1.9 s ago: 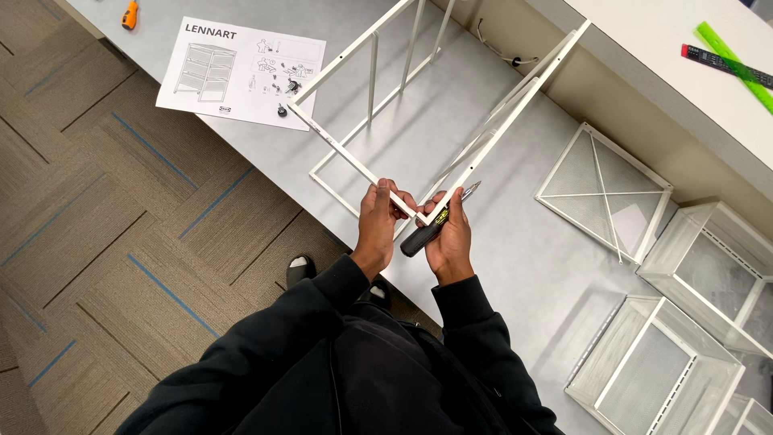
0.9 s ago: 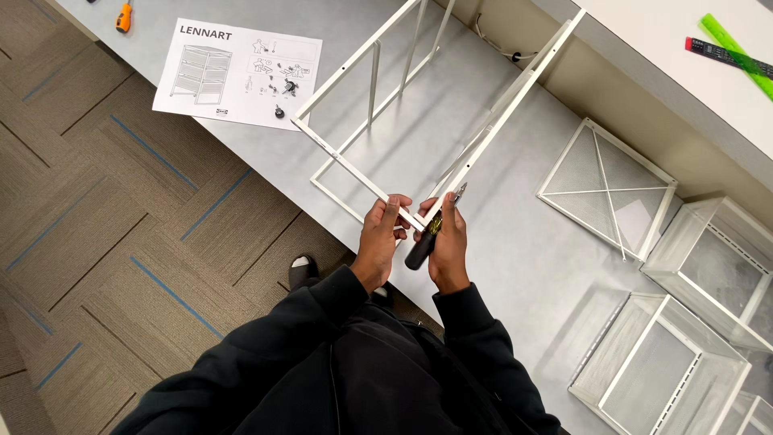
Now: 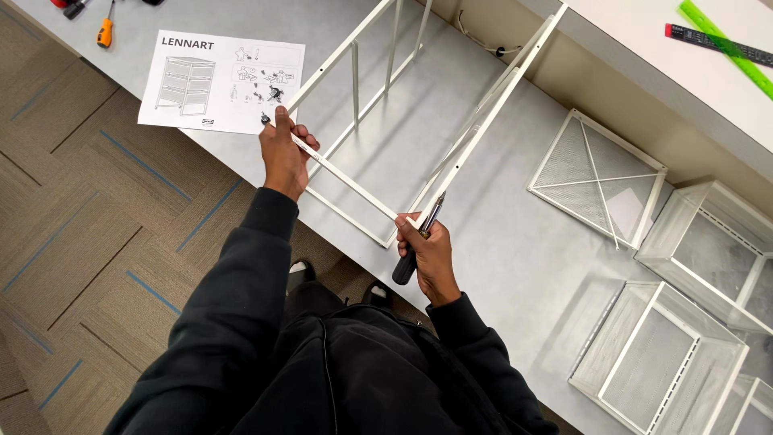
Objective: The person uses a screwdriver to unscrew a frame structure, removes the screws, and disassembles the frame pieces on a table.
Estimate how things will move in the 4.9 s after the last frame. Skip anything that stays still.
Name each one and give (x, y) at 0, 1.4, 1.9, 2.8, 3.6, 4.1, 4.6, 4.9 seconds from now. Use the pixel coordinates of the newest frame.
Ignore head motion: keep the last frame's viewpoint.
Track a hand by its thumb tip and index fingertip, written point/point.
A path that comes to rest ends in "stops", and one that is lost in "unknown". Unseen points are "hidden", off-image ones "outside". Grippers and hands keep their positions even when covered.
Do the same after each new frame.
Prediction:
black and yellow screwdriver: (418, 240) (419, 238) (431, 227) (422, 220) (427, 222) (430, 231) (431, 267) (398, 253)
short white crossbar: (341, 176) (341, 161) (345, 158) (343, 162) (341, 165) (338, 181) (313, 181) (329, 177)
white ladder-shaped side frame: (355, 79) (351, 68) (349, 69) (347, 67) (345, 69) (354, 55) stops
left hand: (278, 108)/(292, 123) (277, 107)/(286, 107) (271, 107)/(284, 112) (272, 106)/(282, 114) (262, 105)/(283, 113) (277, 128)/(297, 135) (251, 148)/(264, 149) (288, 148)/(300, 152)
right hand: (397, 218)/(398, 217) (406, 205)/(398, 214) (406, 205)/(436, 196) (403, 206)/(404, 222) (405, 212)/(408, 225) (408, 218)/(404, 209) (434, 240)/(431, 230) (393, 229)/(388, 225)

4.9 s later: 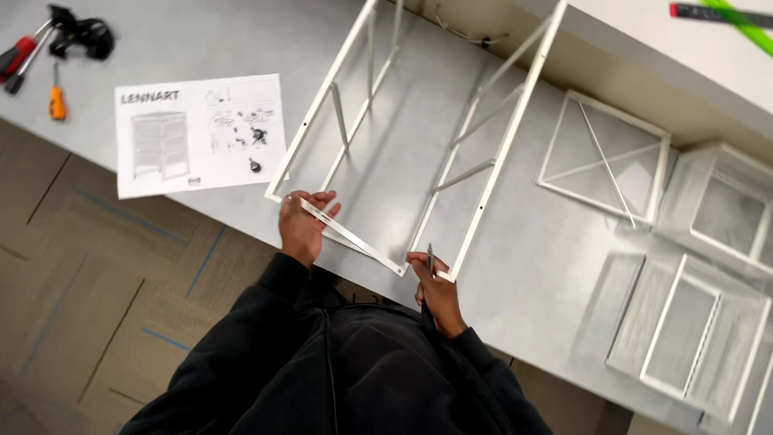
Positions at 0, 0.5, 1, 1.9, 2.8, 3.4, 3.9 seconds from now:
black and yellow screwdriver: (429, 284) (395, 272) (359, 260) (356, 257) (365, 269) (357, 255) (308, 206)
short white crossbar: (350, 236) (345, 230) (310, 204) (270, 162) (283, 154) (274, 153) (274, 153)
white ladder-shaped side frame: (342, 106) (342, 106) (342, 106) (342, 106) (342, 106) (342, 106) (348, 85)
short white crossbar: (351, 247) (351, 247) (351, 247) (351, 247) (351, 247) (351, 247) (369, 252)
left hand: (290, 196)/(304, 197) (311, 180)/(322, 183) (331, 212)/(335, 210) (281, 177)/(277, 165) (293, 170)/(295, 159) (300, 182)/(301, 174) (316, 211)/(319, 201)
right hand: (419, 261)/(412, 255) (378, 266)/(377, 266) (337, 257)/(343, 256) (340, 249)/(342, 246) (355, 262)/(355, 259) (343, 234)/(336, 236) (278, 185)/(294, 173)

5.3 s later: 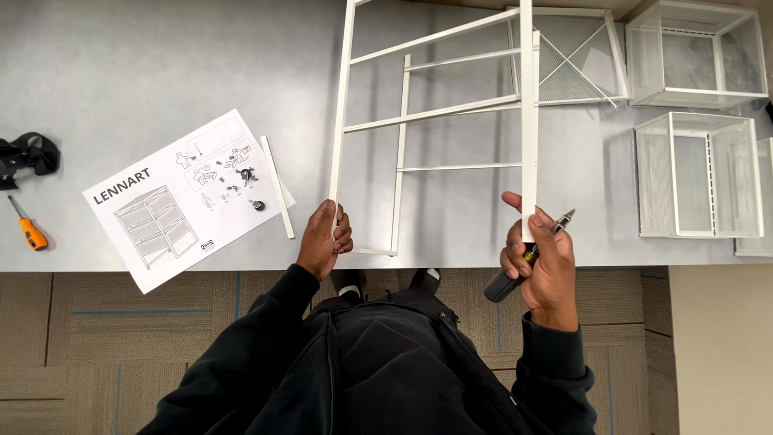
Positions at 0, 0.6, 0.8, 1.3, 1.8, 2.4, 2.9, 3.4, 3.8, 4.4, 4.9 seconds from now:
black and yellow screwdriver: (528, 255) (545, 239) (546, 235) (546, 233) (461, 246) (399, 271) (393, 275) (391, 274) (382, 274) (361, 273) (353, 267)
white ladder-shaped side frame: (435, 79) (446, 71) (449, 72) (456, 76) (461, 82) (462, 84) (457, 85) (459, 84) (456, 85) (451, 84) (449, 80)
white ladder-shaped side frame: (465, 139) (441, 133) (431, 133) stops
short white crossbar: (366, 251) (370, 243) (371, 241) (374, 235) (374, 235) (374, 235) (374, 235) (374, 235) (374, 235) hidden hidden
left hand: (329, 199)/(340, 218) (349, 191)/(357, 209) (357, 188)/(365, 206) (368, 182)/(377, 198) (345, 200)/(349, 200) (397, 279)/(393, 279) (406, 297)/(385, 284) (399, 298)/(380, 284) (378, 297)/(369, 289) (370, 289)/(347, 295) (360, 279)/(351, 285)
right hand: (531, 219)/(511, 193) (553, 198)/(534, 184) (554, 194)/(537, 183) (559, 195)/(547, 187) (479, 204)/(456, 216) (384, 245)/(379, 224) (374, 252)/(376, 218) (371, 253)/(375, 217) (368, 256)/(374, 214) (371, 243)/(355, 213) (368, 195)/(341, 207)

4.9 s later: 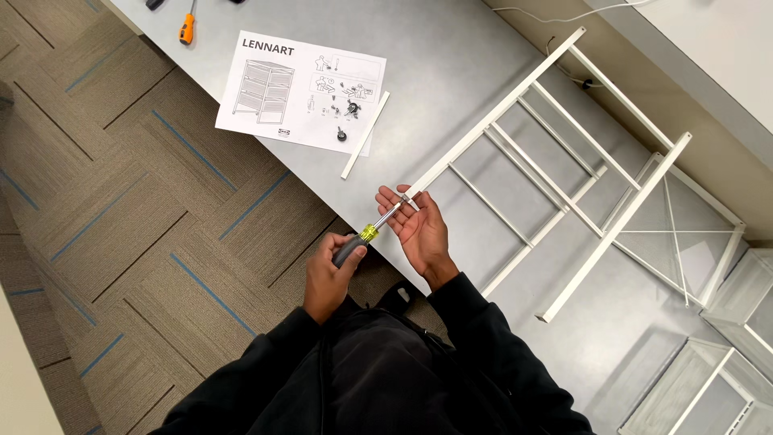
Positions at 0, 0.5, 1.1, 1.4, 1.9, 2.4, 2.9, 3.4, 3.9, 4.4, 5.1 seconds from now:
small silver screw: (405, 199) (405, 199) (408, 193) (408, 194) (410, 194) (412, 195) (410, 192) (412, 193) (414, 194) stops
left hand: (366, 246)/(355, 246) (360, 245)/(344, 240) (364, 245)/(345, 240) (351, 231)/(354, 252) (344, 226)/(366, 248) (351, 232)/(375, 267) (370, 245)/(345, 232) (363, 238)/(345, 233) (348, 226)/(365, 256) (374, 243)/(355, 224) (382, 252)/(361, 230)
right hand: (426, 191)/(399, 184) (424, 186)/(396, 182) (418, 172)/(399, 194) (422, 171)/(402, 192) (424, 172)/(403, 193) (428, 173)/(406, 192) (428, 170)/(403, 188) (430, 172)/(406, 188) (434, 173)/(408, 188) (437, 173)/(411, 187) (441, 175)/(413, 188)

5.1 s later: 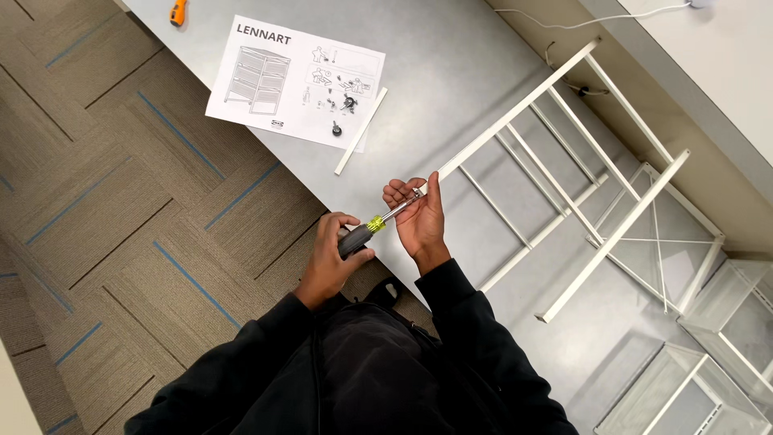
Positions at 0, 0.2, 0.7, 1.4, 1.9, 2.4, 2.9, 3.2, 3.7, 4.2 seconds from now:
black and yellow screwdriver: (376, 225) (379, 230) (377, 226) (376, 226) (377, 227) (381, 236) (378, 229) (373, 227) (370, 226) (360, 229)
small silver screw: (417, 193) (415, 194) (417, 195) (416, 196) (417, 197) (417, 199) (416, 200) (414, 201) (415, 204) (419, 227)
left hand: (376, 250)/(356, 226) (357, 229)/(374, 257) (372, 240)/(354, 219) (350, 227)/(359, 227) (366, 234)/(360, 222) (367, 237)/(375, 245) (366, 240)/(372, 231) (360, 238)/(366, 222) (360, 237)/(365, 222) (351, 238)/(356, 225)
right hand: (438, 174)/(410, 186) (437, 174)/(408, 186) (440, 175)/(410, 183) (441, 175)/(410, 184) (445, 176)/(411, 185) (442, 183)/(411, 183) (438, 184)/(409, 178) (435, 193)/(412, 176) (430, 198)/(406, 178) (436, 219)/(418, 207)

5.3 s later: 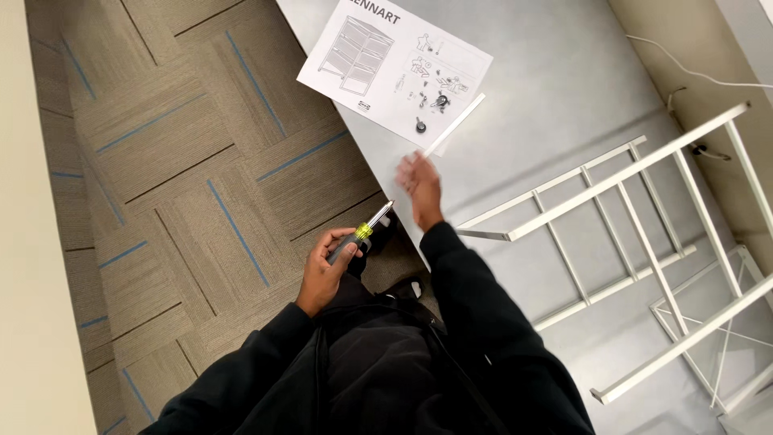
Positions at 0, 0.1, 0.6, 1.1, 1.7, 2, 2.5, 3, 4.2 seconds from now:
black and yellow screwdriver: (362, 232) (373, 231) (470, 283) (632, 410) (622, 396) (610, 396) (628, 410) (609, 408) hidden
white ladder-shaped side frame: (670, 242) (670, 242) (670, 242) (674, 247) (674, 254) (668, 251) (672, 249) (662, 254) outside
left hand: (353, 245)/(354, 230) (363, 246)/(365, 229) (452, 260)/(452, 248) (496, 214)/(495, 233) (497, 239)/(498, 257) (478, 245)/(485, 258) (484, 260)/(493, 266) (495, 260)/(498, 270) outside
right hand: (420, 157)/(418, 150) (402, 197)/(389, 183) (495, 265)/(474, 274) (691, 421)/(649, 381) (674, 387)/(634, 387) (658, 386)/(620, 388) (676, 395)/(637, 401) (647, 390)/(614, 399) outside/(543, 419)

